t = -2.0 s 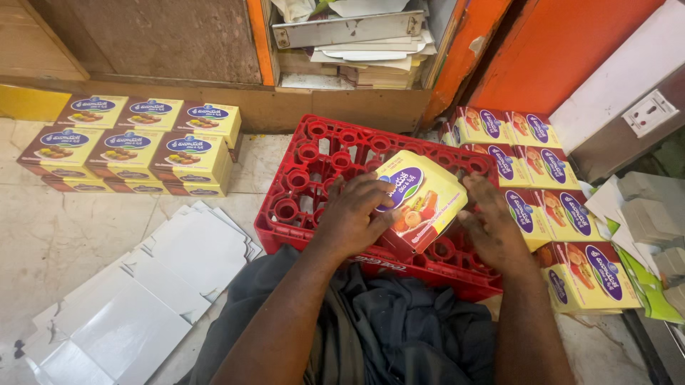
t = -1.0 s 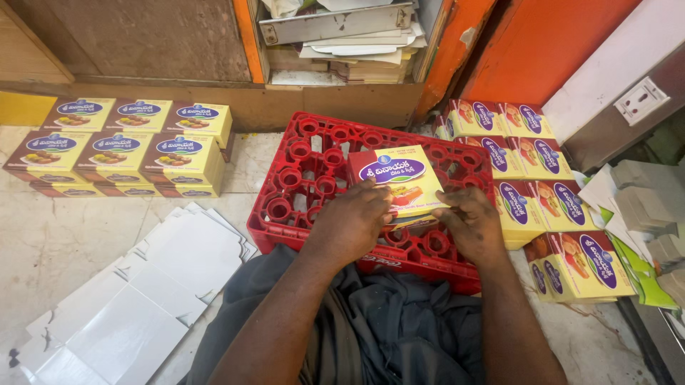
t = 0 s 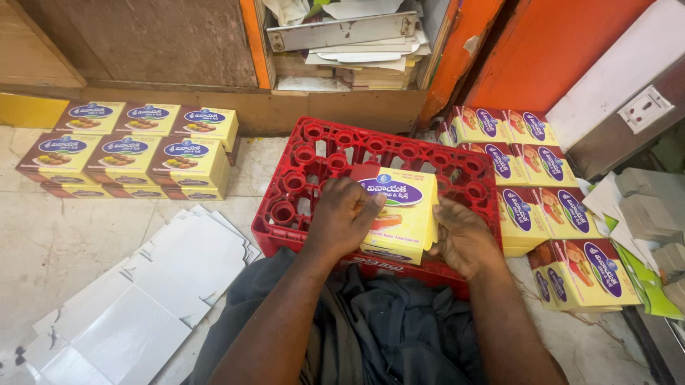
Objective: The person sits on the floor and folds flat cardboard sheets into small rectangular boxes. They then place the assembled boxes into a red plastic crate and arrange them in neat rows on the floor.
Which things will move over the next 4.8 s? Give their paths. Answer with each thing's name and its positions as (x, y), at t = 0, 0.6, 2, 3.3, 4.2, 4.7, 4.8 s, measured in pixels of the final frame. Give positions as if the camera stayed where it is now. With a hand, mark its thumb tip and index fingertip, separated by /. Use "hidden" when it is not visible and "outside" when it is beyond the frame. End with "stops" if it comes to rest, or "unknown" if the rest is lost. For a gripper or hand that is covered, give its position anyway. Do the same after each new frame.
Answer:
yellow and maroon sweet box: (396, 212) (384, 205) (386, 186) (524, 283) stops
white cardboard box blank with printed back: (141, 302) (141, 302) (141, 302) (141, 302) (141, 302) (128, 316) (127, 317)
left hand: (384, 199)/(363, 206) (390, 203)/(375, 167) (360, 199)/(350, 192) (417, 235)/(405, 211) (210, 224)/(201, 227) (215, 310)/(203, 307) (212, 312)/(204, 307)
right hand: (439, 207)/(425, 200) (395, 250)/(409, 191) (409, 216)/(409, 194) (513, 312)/(519, 299) (529, 243)/(522, 244) (360, 225)/(364, 219) (358, 235)/(362, 225)

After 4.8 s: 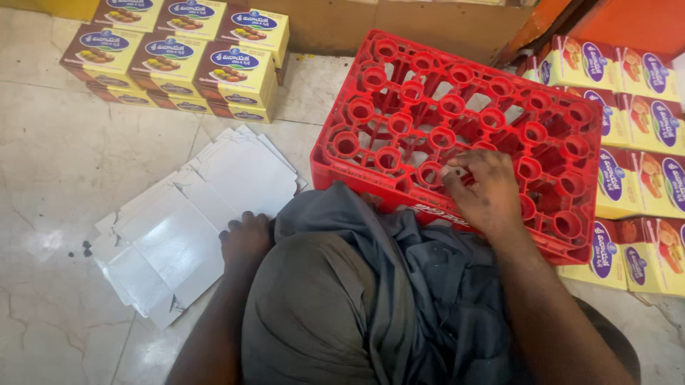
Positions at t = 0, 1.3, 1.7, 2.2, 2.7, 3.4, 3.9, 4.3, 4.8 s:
white cardboard box blank with printed back: (195, 225) (253, 150) outside (559, 91) (530, 107) (550, 83) (540, 83) (536, 77) (504, 88)
left hand: (269, 230)/(260, 224) (206, 166)/(199, 174) (386, 132)/(396, 133) (450, 181)/(455, 167) (471, 214)/(459, 209) (469, 171)/(448, 134) (440, 171)/(424, 122) (450, 177)/(441, 136) (434, 197)/(447, 166)
right hand: (447, 174)/(453, 162) (414, 199)/(443, 155) (601, 147)/(654, 110) (522, 223)/(533, 182) (501, 227)/(507, 195) (440, 209)/(476, 168) (473, 216)/(488, 165) (431, 224)/(463, 167) (470, 207)/(491, 173)

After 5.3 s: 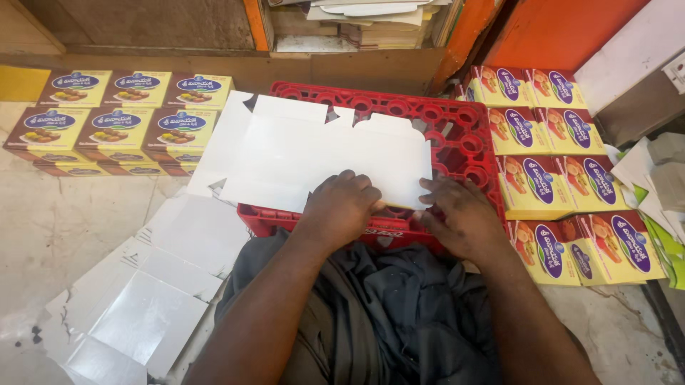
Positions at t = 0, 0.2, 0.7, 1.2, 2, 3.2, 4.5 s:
white cardboard box blank with printed back: (316, 155) (317, 154) (316, 158) (338, 163) (340, 161) (349, 161) (377, 168)
left hand: (378, 208)/(371, 203) (384, 187)/(377, 179) (373, 189)/(371, 156) (369, 199)/(374, 169) (376, 205)/(374, 177) (366, 196)/(357, 167) (353, 222)/(345, 210)
right hand: (417, 217)/(425, 197) (421, 203)/(426, 184) (375, 243)/(391, 194) (361, 248)/(379, 194) (361, 253)/(383, 196) (368, 250)/(375, 194) (386, 235)/(402, 196)

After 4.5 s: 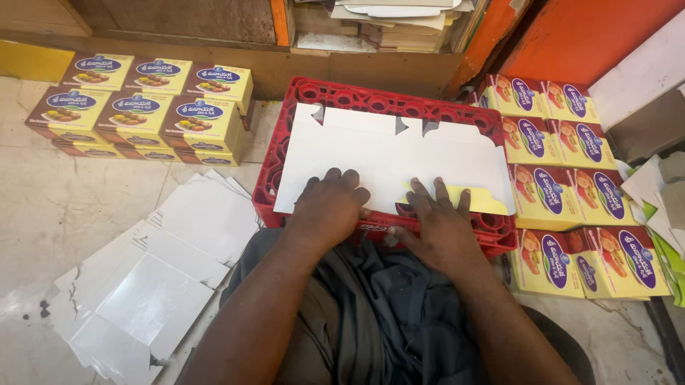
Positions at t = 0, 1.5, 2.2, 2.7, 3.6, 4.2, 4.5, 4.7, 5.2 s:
white cardboard box blank with printed back: (392, 166) (401, 170) (418, 162) (429, 164) (436, 162) (432, 182) (429, 175) (454, 188) (454, 184)
left hand: (365, 216)/(358, 205) (376, 186)/(366, 155) (334, 212)/(326, 201) (341, 186)/(332, 164) (368, 202)/(360, 199) (397, 240)/(389, 200) (428, 270)/(407, 234) (438, 292)/(424, 264) (363, 203)/(365, 195)
right hand: (396, 232)/(413, 195) (371, 248)/(388, 190) (399, 232)/(416, 193) (399, 227)/(420, 192) (440, 196)/(445, 194) (435, 219)/(439, 197) (422, 219)/(437, 189) (413, 229)/(420, 188) (437, 218)/(448, 198)

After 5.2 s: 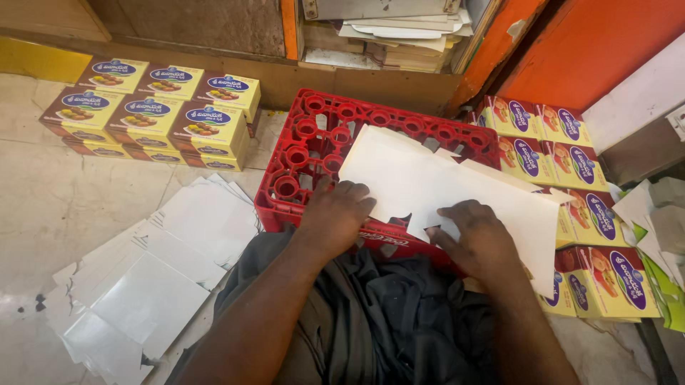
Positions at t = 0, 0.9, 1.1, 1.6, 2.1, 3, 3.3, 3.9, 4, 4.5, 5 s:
white cardboard box blank with printed back: (452, 201) (446, 201) (445, 201) (449, 201) (442, 201) (436, 199) (435, 199) (409, 194) stops
left hand: (363, 216)/(365, 208) (382, 199)/(371, 174) (365, 197)/(356, 171) (367, 204)/(360, 173) (392, 242)/(393, 208) (401, 265)/(387, 203) (397, 261)/(385, 206) (410, 252)/(404, 219) (407, 250)/(400, 220) (409, 250)/(398, 219) (403, 249)/(399, 223)
right hand: (434, 234)/(445, 215) (375, 266)/(387, 200) (377, 256)/(392, 208) (378, 260)/(391, 209) (421, 248)/(421, 218) (404, 256)/(413, 207) (415, 256)/(427, 213) (454, 257)/(448, 225) (454, 252)/(449, 230) (449, 240)/(450, 229) (444, 222)/(445, 210)

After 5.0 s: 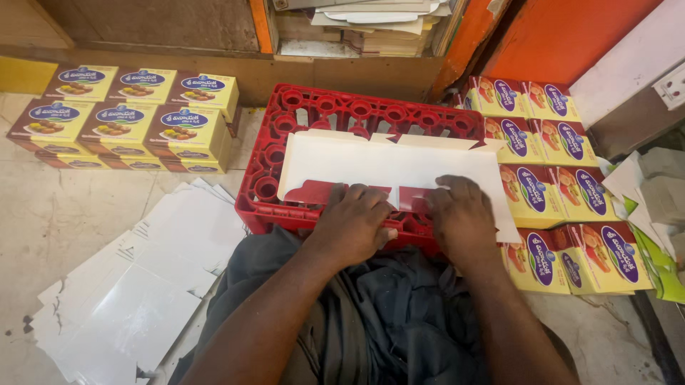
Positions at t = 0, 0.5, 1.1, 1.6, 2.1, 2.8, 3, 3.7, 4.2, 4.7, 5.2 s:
white cardboard box blank with printed back: (394, 178) (391, 177) (373, 173) (347, 165) (345, 165) (364, 162) (365, 161) (437, 190) (445, 217) (492, 200) (483, 202)
left hand: (393, 238)/(387, 212) (392, 242)/(389, 205) (406, 240)/(407, 210) (400, 241)/(400, 211) (399, 241)/(400, 212) (397, 226)/(388, 223) (369, 184)/(358, 172) (412, 198)/(396, 150) (474, 258)/(463, 183) (425, 210)/(425, 183) (446, 220)/(439, 185)
right hand: (433, 208)/(434, 195) (402, 256)/(412, 201) (417, 259)/(427, 210) (451, 225)/(451, 216) (438, 222)/(442, 203) (408, 248)/(425, 230) (394, 221)/(407, 195) (435, 188)/(444, 164) (496, 183)/(497, 182) (535, 161)/(572, 151) (530, 183)/(542, 188)

